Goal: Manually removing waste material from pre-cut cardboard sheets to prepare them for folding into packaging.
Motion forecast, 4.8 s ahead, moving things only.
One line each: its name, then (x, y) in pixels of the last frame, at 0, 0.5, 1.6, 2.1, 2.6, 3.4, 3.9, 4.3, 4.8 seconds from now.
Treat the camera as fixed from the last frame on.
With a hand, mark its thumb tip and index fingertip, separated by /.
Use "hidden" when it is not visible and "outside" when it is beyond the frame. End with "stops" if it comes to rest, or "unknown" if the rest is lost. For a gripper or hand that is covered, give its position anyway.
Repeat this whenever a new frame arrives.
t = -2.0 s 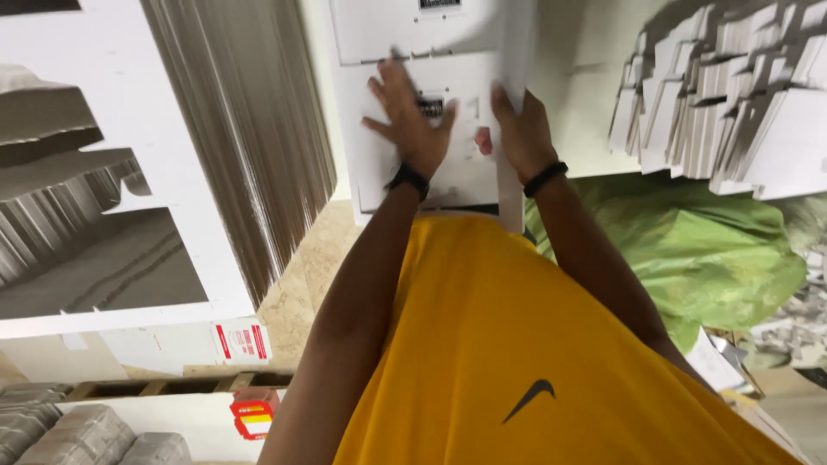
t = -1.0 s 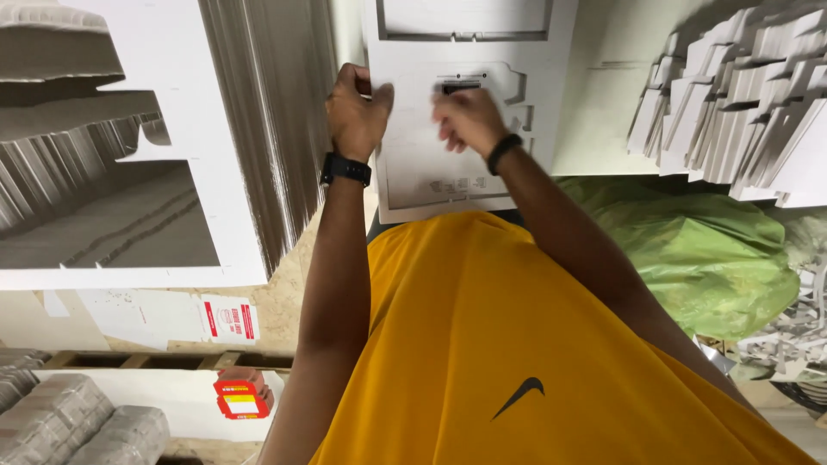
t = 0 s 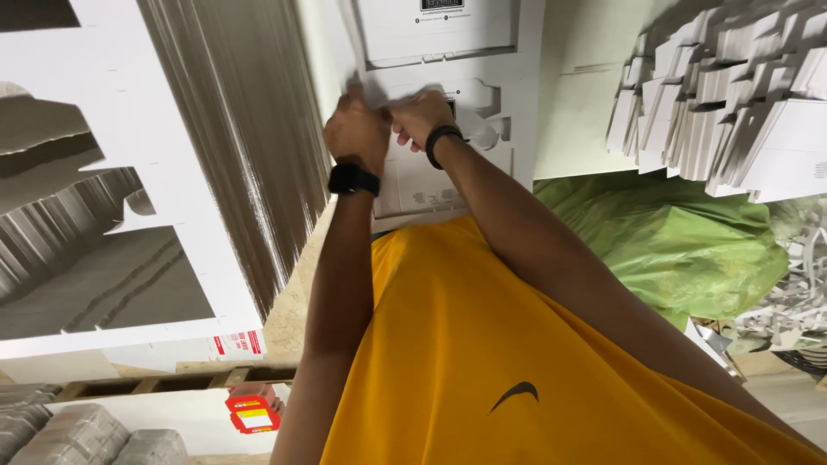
white cardboard waste frame bundle: (443, 72) (434, 76) (443, 75) (436, 64) (443, 67) (440, 69) (427, 72) (429, 75) (437, 73)
left hand: (369, 115)/(344, 78) (362, 103)/(346, 94) (371, 94)/(359, 98) (398, 84)/(397, 56) (396, 91)/(401, 78) (393, 110)/(404, 93) (361, 127)/(330, 96) (363, 121)/(335, 97) (361, 126)/(356, 110)
right hand: (384, 116)/(391, 128) (375, 117)/(391, 132) (381, 108)/(395, 125) (415, 105)/(415, 131) (417, 91)/(416, 131) (426, 111)/(416, 117) (399, 97)/(407, 128) (399, 112)/(403, 132) (380, 131)/(388, 142)

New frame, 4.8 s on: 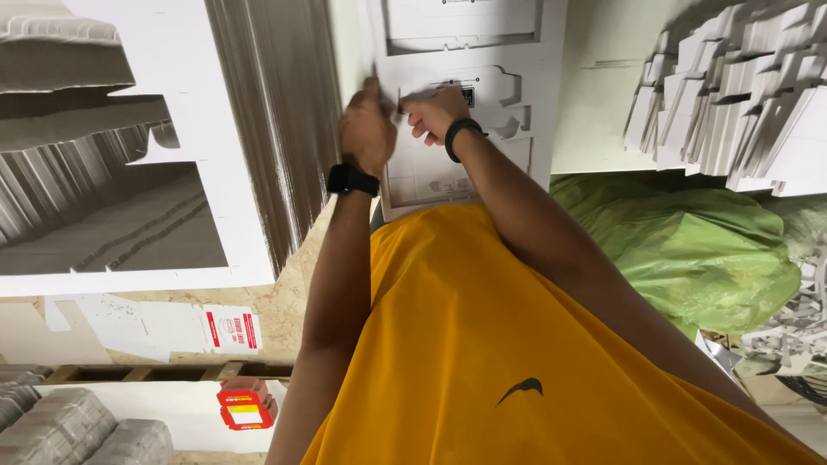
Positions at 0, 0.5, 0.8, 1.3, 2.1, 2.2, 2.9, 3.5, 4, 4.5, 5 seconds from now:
white cardboard waste frame bundle: (463, 59) (459, 61) (457, 65) (455, 60) (450, 61) (450, 60) (476, 42) (558, 43) (794, 226) outside (825, 212)
left hand: (383, 108)/(380, 92) (386, 133)/(371, 123) (378, 139)/(367, 132) (383, 139)/(372, 133) (388, 135)/(365, 138) (389, 135)/(366, 136) (418, 114)/(383, 84) (519, 172)/(508, 128) (669, 284)/(616, 275) (716, 256)/(699, 247) (505, 366)/(471, 430)
right hand: (403, 110)/(410, 123) (387, 131)/(407, 152) (389, 131)/(404, 149) (396, 130)/(405, 148) (411, 156)/(424, 168) (414, 170)/(431, 176) (447, 141)/(451, 141) (586, 75)/(609, 31) outside outside outside

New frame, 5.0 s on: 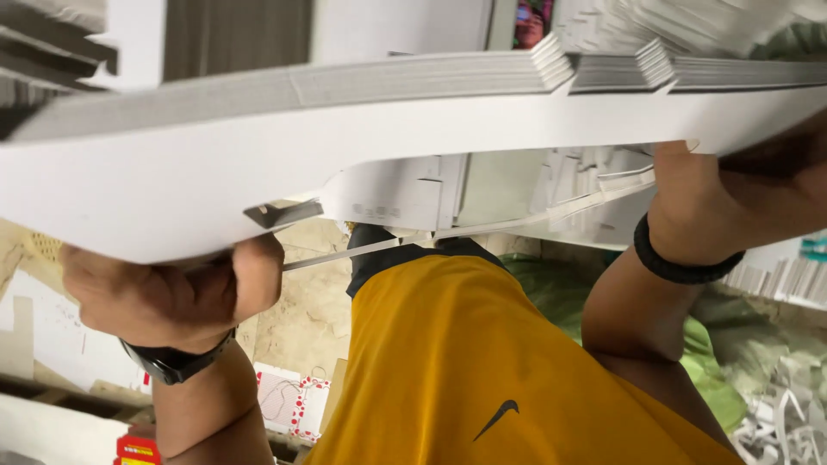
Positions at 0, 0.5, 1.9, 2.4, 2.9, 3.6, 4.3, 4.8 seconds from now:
white cardboard waste frame bundle: (433, 123) outside outside outside outside stops
bundle of white printed box blanks: (388, 187) (388, 187) (388, 187) (388, 187) (403, 178) (387, 178) (437, 149) (758, 191)
left hand: (229, 225)/(142, 211) outside unknown
right hand: (704, 86)/(772, 69) (241, 30)/outside (113, 2)/outside (416, 227)/(445, 223) (429, 219)/(459, 214) (422, 198)/(434, 205) (490, 176)/(504, 166) unknown

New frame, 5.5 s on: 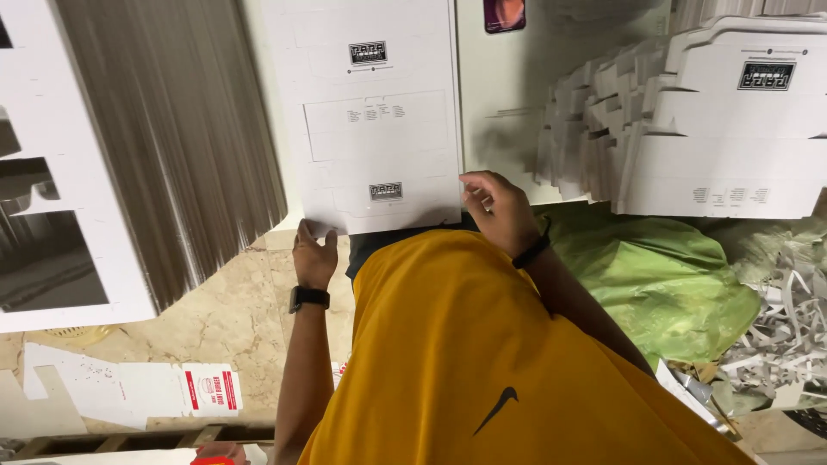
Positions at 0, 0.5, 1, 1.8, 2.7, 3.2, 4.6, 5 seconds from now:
left hand: (333, 234)/(305, 222) (323, 228)/(307, 213) (321, 224)/(306, 214) (319, 225)/(310, 211) (314, 201)/(308, 194) (325, 158)/(307, 156) (337, 187)/(329, 181) (337, 164)/(312, 165)
right hand: (463, 196)/(462, 179) (435, 215)/(456, 184) (426, 222)/(447, 191) (437, 221)/(459, 183) (429, 189)/(440, 171) (334, 156)/(347, 182) (343, 189)/(354, 188) (333, 177)/(348, 196)

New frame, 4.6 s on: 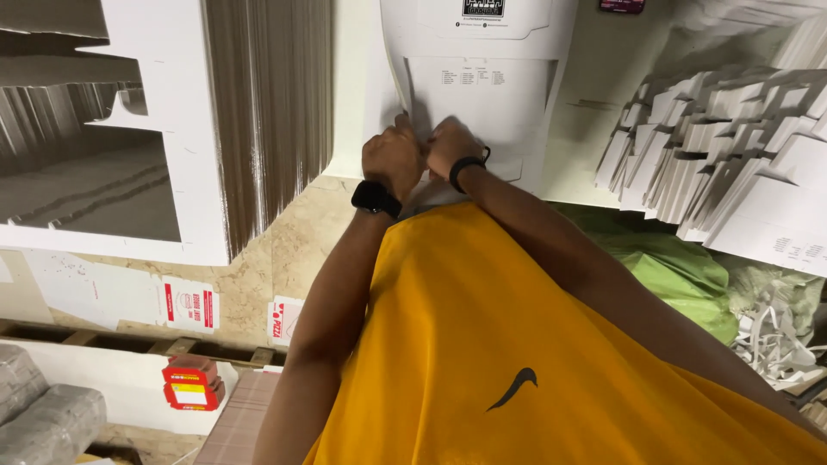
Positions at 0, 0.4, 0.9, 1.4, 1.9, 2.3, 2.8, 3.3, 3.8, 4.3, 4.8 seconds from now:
left hand: (407, 141)/(399, 132) (415, 116)/(381, 109) (415, 113)/(391, 109) (411, 124)/(399, 113) (409, 124)/(389, 112) (412, 120)/(408, 121) (407, 120)/(383, 131) (405, 124)/(384, 134) (399, 145)/(394, 153) (410, 143)/(394, 156) (429, 172)/(383, 158)
right hand: (417, 146)/(427, 148) (417, 133)/(425, 157) (411, 110)/(419, 130) (420, 132)/(428, 159) (415, 136)/(425, 152) (422, 134)/(426, 147) (412, 145)/(430, 152) (407, 142)/(427, 153) (414, 140)/(434, 157) (419, 160)/(433, 152) (500, 127)/(501, 136)

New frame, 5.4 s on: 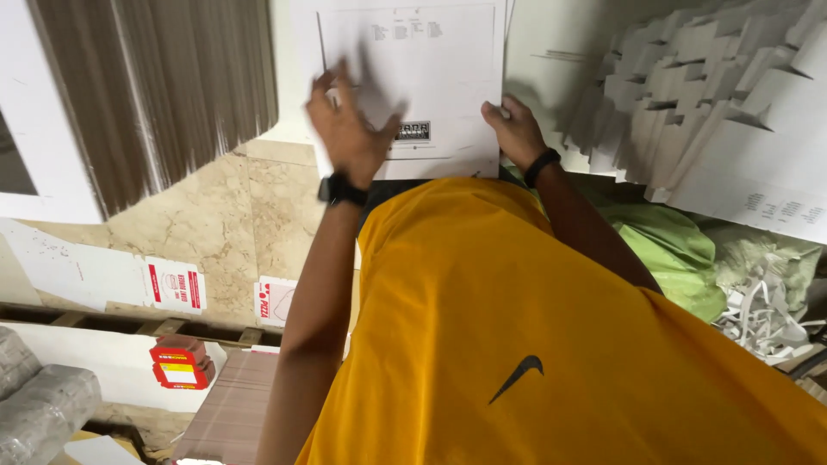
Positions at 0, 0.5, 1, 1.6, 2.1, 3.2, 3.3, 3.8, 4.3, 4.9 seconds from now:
bundle of white pre-cut cardboard sheets: (407, 15) outside outside outside outside outside outside outside (397, 0) (376, 12)
left hand: (405, 106)/(340, 59) (482, 68)/outside (477, 68)/outside (474, 118)/(426, 18) (482, 114)/(424, 16) (462, 109)/(429, 19) (460, 110)/(429, 20) (449, 104)/(431, 20) (430, 164)/(423, 115) (395, 132)/(392, 90)
right hand: (484, 106)/(497, 124) (484, 106)/(506, 125) (484, 80)/(493, 77) (480, 112)/(490, 109) (479, 113)/(485, 112) (458, 98)/(455, 112) (456, 104)/(451, 109) (470, 84)/(464, 100) (481, 88)/(467, 107) (460, 163)/(462, 164)

